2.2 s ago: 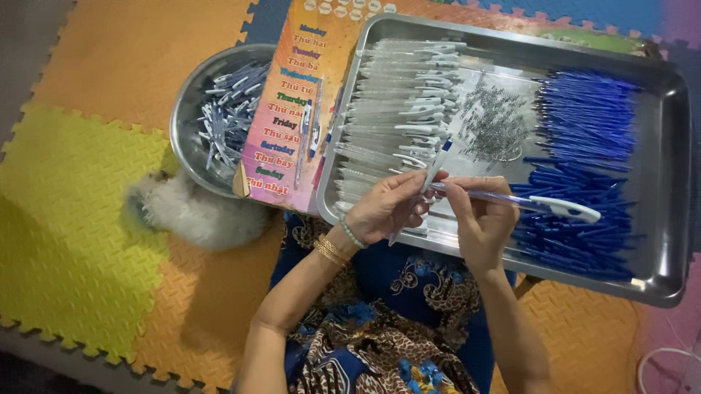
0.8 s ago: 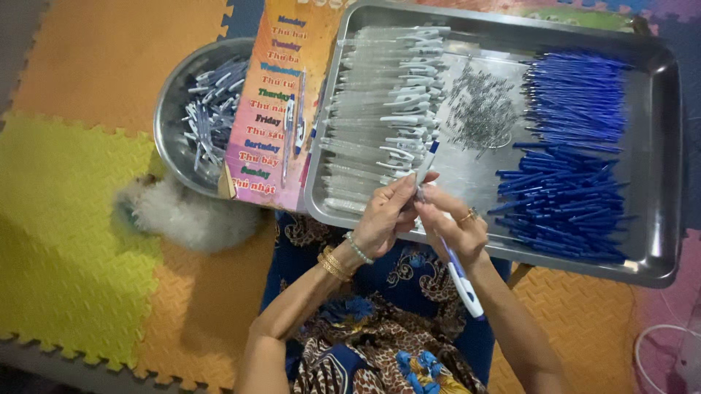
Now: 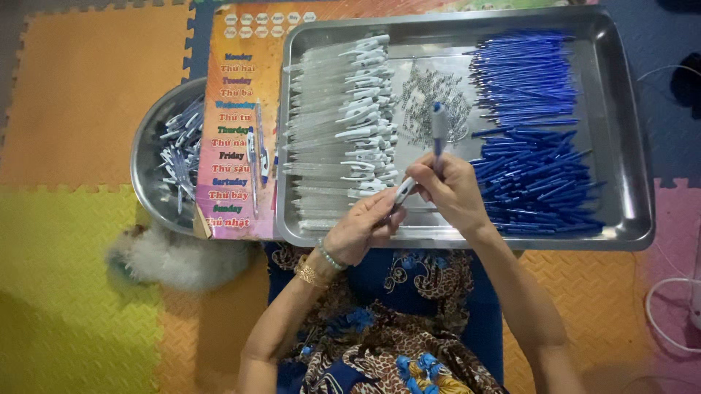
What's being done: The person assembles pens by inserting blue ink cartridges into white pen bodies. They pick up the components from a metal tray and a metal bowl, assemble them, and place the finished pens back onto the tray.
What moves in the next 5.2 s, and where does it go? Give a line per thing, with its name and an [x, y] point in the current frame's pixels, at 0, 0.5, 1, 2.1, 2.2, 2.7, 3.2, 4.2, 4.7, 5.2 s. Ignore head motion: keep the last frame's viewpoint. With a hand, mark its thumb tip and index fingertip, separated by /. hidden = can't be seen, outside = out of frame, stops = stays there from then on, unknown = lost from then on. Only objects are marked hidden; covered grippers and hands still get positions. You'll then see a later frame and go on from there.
blue and white click pen: [439, 140] [439, 150] [480, 106] [596, 104] [603, 121] [447, 145] [470, 142] [505, 130] [583, 90] [574, 86]
clear pen body with white clip: [389, 209] [393, 210] [392, 215] [384, 221] [386, 215] [378, 182] [368, 146] [386, 152] [414, 128] [415, 109]
dark blue pen plunger: [416, 178] [421, 182] [437, 169] hidden hidden hidden hidden hidden hidden hidden
thin blue ink cartridge: hidden hidden hidden hidden hidden hidden [425, 157] [449, 154] [542, 103] hidden
left hand: [393, 196]/[411, 185] [394, 200]/[415, 189] [398, 206]/[417, 184] [394, 199]/[411, 184] [395, 194]/[412, 181] [403, 168]/[398, 168] [385, 155]/[390, 148] [417, 161]/[411, 156] [442, 133]/[436, 132] [451, 118]/[442, 118]
right hand: [409, 166]/[406, 177] [415, 167]/[413, 182] [455, 133]/[449, 154] [573, 116]/[573, 135] [551, 128]/[542, 157] [425, 142]/[411, 152] [439, 155]/[432, 158] [468, 148]/[465, 154] [558, 99]/[558, 115] [556, 95]/[555, 98]

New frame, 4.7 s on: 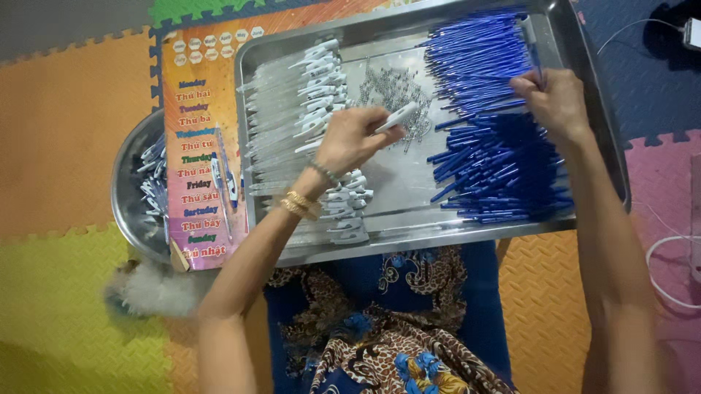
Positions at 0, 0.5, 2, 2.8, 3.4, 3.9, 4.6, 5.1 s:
blue and white click pen: [537, 68] [527, 64] [416, 78] [465, 92] [436, 115] [446, 119] [397, 171] [379, 195]
clear pen body with white clip: [372, 131] [366, 115] hidden hidden hidden hidden hidden hidden
clear pen body with white clip: [221, 195] [221, 195] [221, 195] [221, 195] [230, 177] [238, 176] [280, 210] [305, 211]
dark blue pen plunger: [214, 155] [214, 155] hidden hidden hidden hidden [266, 154] [302, 158]
left hand: [401, 133]/[395, 132] [402, 118]/[395, 119] [338, 123]/[336, 97] [217, 159]/[202, 140] [234, 169]/[228, 171] [246, 177]/[237, 169] [275, 196]/[279, 174] [299, 200]/[321, 187]
right hand: [514, 80]/[515, 96] [511, 77]/[511, 79] [412, 96]/[428, 98] [451, 112]/[445, 119] [426, 135]/[422, 146] [432, 135]/[429, 142] [393, 173]/[366, 185] [327, 202]/[334, 197]

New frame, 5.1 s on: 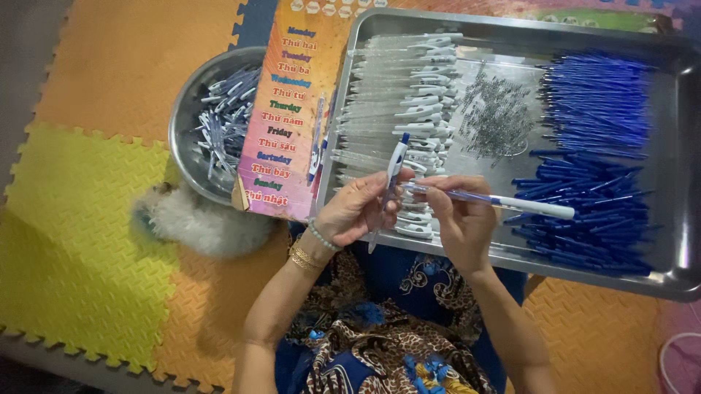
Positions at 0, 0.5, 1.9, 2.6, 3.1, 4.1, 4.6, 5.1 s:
blue and white click pen: [490, 199] [490, 197] [529, 125] [575, 106] [655, 153] [532, 161] [625, 154] [606, 139]
clear pen body with white clip: [388, 192] [396, 197] [412, 216] [408, 205] [419, 192] [434, 148] [442, 125] [498, 132]
dark blue pen plunger: [405, 138] [419, 147] [464, 174] [535, 142] hidden hidden hidden hidden
thin blue ink cartridge: hidden hidden hidden hidden hidden [483, 166] [541, 151] [541, 149]
left hand: [386, 178]/[408, 173] [400, 187]/[417, 172] [416, 209]/[436, 194] [414, 200]/[434, 186] [432, 193]/[446, 176] [438, 151]/[449, 154] [450, 138]/[464, 127] [497, 141]/[507, 131]
right hand: [429, 189]/[437, 186] [429, 187]/[439, 185] [493, 141]/[475, 159] [556, 123]/[552, 127] [610, 153]/[607, 161] [497, 165]/[485, 162] [578, 156]/[569, 152] [568, 143]/[558, 142]

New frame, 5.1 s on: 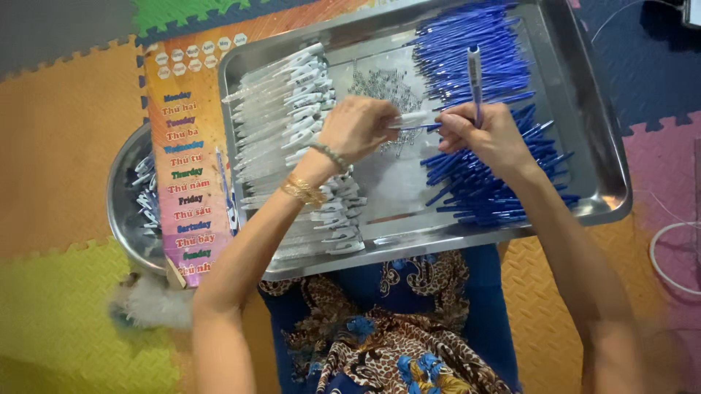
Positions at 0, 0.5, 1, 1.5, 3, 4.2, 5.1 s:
blue and white click pen: [478, 98] [539, 58] [541, 48] [528, 54] [478, 98] [487, 93] [445, 149]
clear pen body with white clip: [389, 123] [373, 116] [374, 114] [372, 115] [277, 58] hidden hidden
thin blue ink cartridge: [427, 127] [487, 112] [490, 105] [491, 89] hidden hidden hidden
left hand: [389, 133]/[395, 120] [374, 115]/[373, 120] [373, 113]/[373, 117] [386, 114]/[373, 119] [294, 51]/[297, 45] [138, 215]/[136, 205] [187, 203]/[180, 192]
right hand: [446, 115]/[441, 115] [498, 82]/[494, 89] [506, 68]/[501, 78] [509, 74]/[506, 75] [457, 116]/[454, 110] [462, 109]/[461, 110] [415, 167]/[405, 164]

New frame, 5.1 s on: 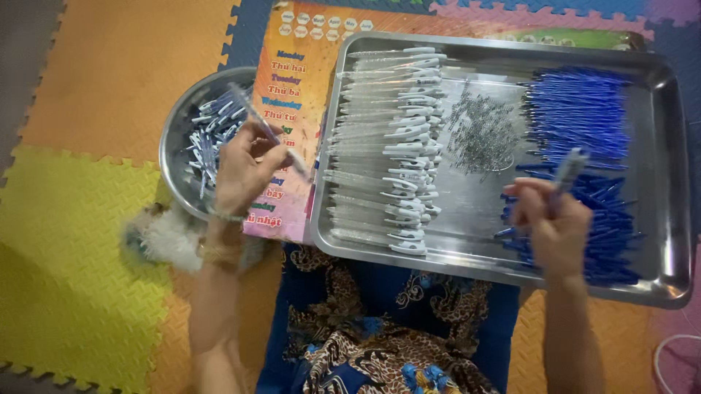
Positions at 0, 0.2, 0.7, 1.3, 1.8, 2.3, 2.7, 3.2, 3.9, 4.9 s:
blue and white click pen: [562, 184] [472, 185] [514, 182] [567, 187] [507, 214] [508, 213] [503, 237] [545, 206] [612, 155] [511, 185]
clear pen body with white clip: [271, 134] [347, 173] [422, 236] [418, 217] [415, 211] [417, 205] [423, 202] [427, 212] [431, 234] [434, 192]
dark blue pen plunger: hidden hidden hidden [452, 174] [440, 167] [441, 166] [441, 163] [455, 179] [542, 189] hidden
left hand: [290, 151]/[286, 138] [363, 180]/[354, 167] [416, 225]/[431, 209] [420, 211]/[437, 199] [417, 193]/[436, 195] [421, 196]/[435, 190] [425, 197]/[437, 187] [433, 202]/[448, 194] [445, 221]/[463, 209] [445, 202]/[447, 196]
right hand: [522, 191]/[511, 185] [444, 205]/[435, 180] [476, 198]/[464, 193] [566, 185]/[509, 184] [452, 204]/[463, 203] [445, 200]/[457, 202] [443, 208]/[453, 213] [499, 191]/[485, 189] [578, 163]/[559, 181] [485, 186]/[463, 190]

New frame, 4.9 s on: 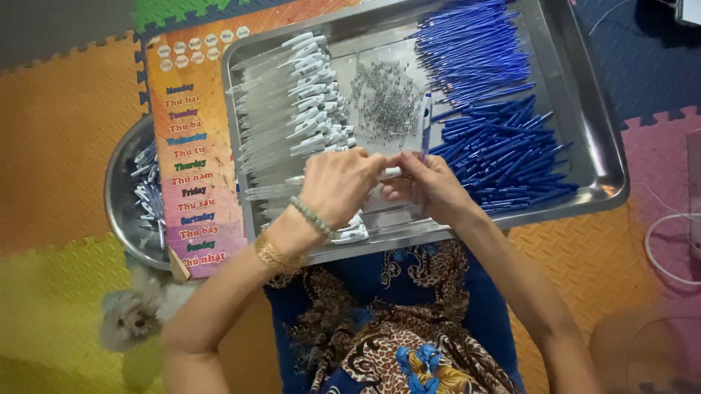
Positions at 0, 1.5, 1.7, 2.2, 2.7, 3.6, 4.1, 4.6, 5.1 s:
blue and white click pen: [425, 144] [537, 59] [543, 57] [491, 76] [526, 48] [487, 140] [479, 158] [470, 162] [472, 162]
clear pen body with white clip: [356, 177] [339, 164] [343, 161] [398, 123] [376, 111] [302, 226] hidden hidden hidden
thin blue ink cartridge: hidden [489, 98] [494, 97] [456, 107] [487, 76] hidden hidden hidden hidden
left hand: [371, 183]/[369, 177] [358, 153]/[375, 153] [360, 149]/[372, 159] [421, 125]/[421, 118] [379, 115]/[378, 109] [321, 236]/[323, 215] [227, 212]/[221, 195] [242, 188]/[238, 170] [241, 188]/[237, 164]
right hand: [401, 154]/[385, 164] [508, 72]/[508, 82] [513, 69]/[514, 83] [465, 96]/[470, 115] [506, 62]/[511, 68] [465, 147]/[466, 145] [457, 166]/[457, 163] [451, 173]/[449, 168] [454, 173]/[452, 168]

